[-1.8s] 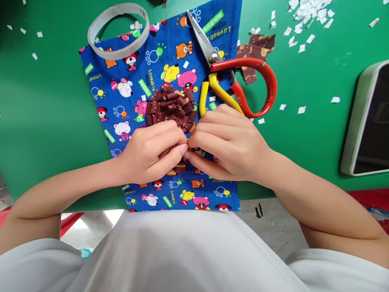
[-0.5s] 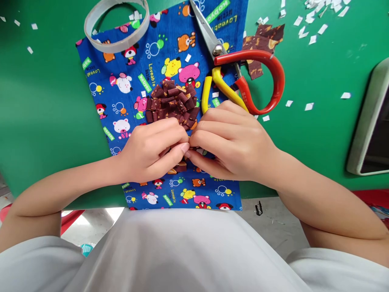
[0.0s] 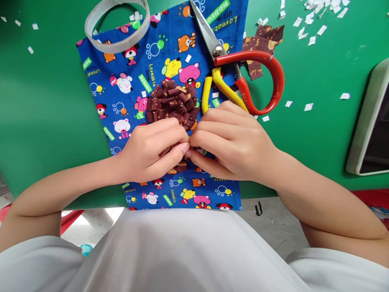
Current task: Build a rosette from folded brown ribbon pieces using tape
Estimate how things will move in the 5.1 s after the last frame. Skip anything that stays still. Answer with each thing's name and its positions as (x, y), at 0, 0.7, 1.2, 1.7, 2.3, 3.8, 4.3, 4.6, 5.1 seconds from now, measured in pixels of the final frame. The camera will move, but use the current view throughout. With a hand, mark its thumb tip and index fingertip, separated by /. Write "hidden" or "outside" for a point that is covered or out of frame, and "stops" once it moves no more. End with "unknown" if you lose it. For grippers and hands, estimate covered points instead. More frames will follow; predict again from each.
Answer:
scissors with red and yellow handles: (229, 65) (229, 65) (229, 65) (229, 65) (229, 65) (229, 65) (229, 65) (223, 70) (240, 47)
thin white tape roll: (117, 23) (117, 23) (117, 23) (117, 23) (117, 23) (117, 23) (117, 23) (112, 29) outside
brown ribbon piece: hidden (191, 146) (190, 142) (191, 144) (192, 143) (191, 144) (189, 137) stops
left hand: (188, 144)/(179, 155) (185, 142)/(179, 153) (187, 142)/(179, 152) (189, 146)/(183, 154) (185, 142)/(180, 152) (168, 138)/(171, 147) (131, 119)/(130, 114) (106, 86)/(88, 47) (145, 66)/(135, 69)
right hand: (188, 147)/(195, 148) (185, 152)/(194, 149) (190, 147)/(191, 147) (193, 144)/(195, 146) (188, 146)/(193, 145) (198, 142)/(201, 145) (221, 94)/(225, 84) (214, 95)/(226, 79) (229, 87)/(240, 61)

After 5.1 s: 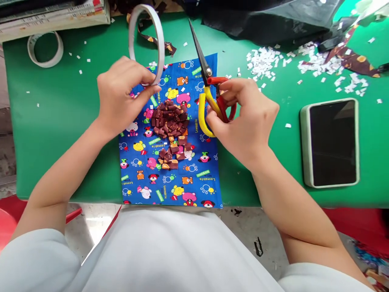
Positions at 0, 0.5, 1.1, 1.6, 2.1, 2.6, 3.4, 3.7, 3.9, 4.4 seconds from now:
scissors with red and yellow handles: (211, 85) (207, 106) (205, 111) (198, 113) stops
thin white tape roll: (146, 45) (167, 78) (156, 77) (163, 75) (162, 73) (162, 69) (164, 69) (166, 69) (166, 69) (166, 74)
left hand: (157, 88)/(151, 89) (162, 108)/(165, 102) (159, 108)/(161, 85) (156, 109)/(159, 99) (155, 102)/(159, 87) (154, 107)/(155, 90) (157, 104)/(159, 79) (157, 104)/(161, 79) (156, 101)/(163, 81) (153, 100)/(163, 89)
right hand: (210, 109)/(215, 93) (200, 117)/(212, 109) (202, 124)/(214, 110) (199, 122)/(207, 110) (195, 122)/(206, 108) (195, 122)/(203, 110) (192, 122)/(200, 113) (194, 122)/(201, 115) (197, 119)/(204, 119) (194, 121)/(206, 120)

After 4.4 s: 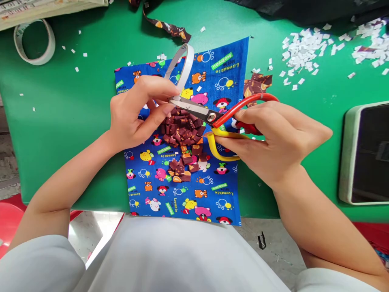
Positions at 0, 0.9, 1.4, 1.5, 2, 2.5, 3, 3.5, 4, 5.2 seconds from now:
scissors with red and yellow handles: (219, 122) (230, 119) (217, 126) (217, 126) (216, 123) (224, 112) stops
thin white tape roll: (179, 71) (163, 55) (126, 46) stops
brown ribbon piece: hidden hidden hidden hidden hidden hidden (247, 88) (260, 41) (170, 10) (176, 8)
small white piece of tape: hidden (186, 89) (172, 107) (172, 107) (169, 99) (166, 91) (160, 82) (167, 77) (162, 13) hidden
left hand: (165, 106)/(179, 94) (151, 98)/(162, 81) (164, 109)/(160, 103) (167, 109)/(161, 105) (165, 99)/(165, 100) (166, 102)/(161, 95) (160, 92)/(153, 85) (173, 76)/(164, 82) outside/(156, 27) (175, 9)/(168, 22)
right hand: (213, 129)/(229, 128) (218, 125)/(239, 125) (207, 135)/(227, 128) (211, 131)/(227, 129) (216, 126)/(226, 128) (242, 107)/(256, 121) (239, 95)/(248, 93) (251, 45)/(262, 48) (165, 3)/(186, 11) (178, 14)/(188, 19)

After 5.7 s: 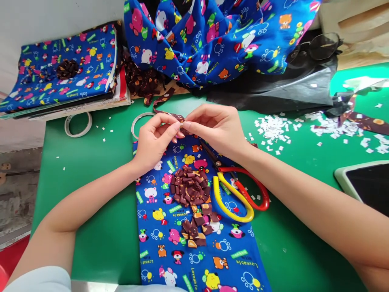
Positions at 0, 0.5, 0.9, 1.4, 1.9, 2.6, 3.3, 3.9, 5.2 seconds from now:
brown ribbon piece: (182, 127) (181, 127) (182, 130) (182, 129) (182, 130) (184, 132) (184, 136) stops
left hand: (185, 124)/(178, 127) (185, 124)/(177, 128) (190, 128)/(179, 131) (187, 126)/(178, 130) (189, 127)/(178, 131) (188, 129)/(180, 140) (183, 137)/(181, 145) (182, 140)/(181, 148) (185, 129)/(180, 138)
right hand: (180, 125)/(185, 128) (178, 128)/(182, 130) (181, 128)/(185, 132) (181, 129)/(185, 131) (177, 132)/(185, 132) (180, 133)/(192, 134) (188, 136)/(193, 141) (188, 138)/(194, 145) (188, 129)/(192, 135)

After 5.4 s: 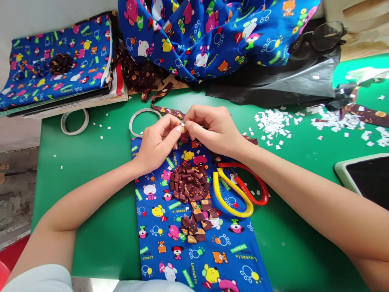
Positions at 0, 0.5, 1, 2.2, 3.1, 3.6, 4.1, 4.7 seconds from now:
right hand: (187, 124)/(192, 132) (183, 122)/(192, 122) (184, 124)/(188, 133) (185, 127)/(190, 134) (184, 124)/(188, 130) (186, 126)/(190, 132) (186, 128)/(190, 134) (187, 130)/(193, 135)

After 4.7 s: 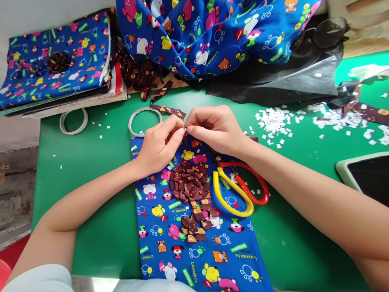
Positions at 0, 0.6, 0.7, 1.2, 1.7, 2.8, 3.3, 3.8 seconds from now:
left hand: (185, 129)/(180, 137) (187, 130)/(180, 139) (187, 131)/(180, 139) (186, 132)/(180, 141) (185, 132)/(180, 141) (193, 133)/(179, 142) (186, 134)/(181, 141) (184, 127)/(178, 137)

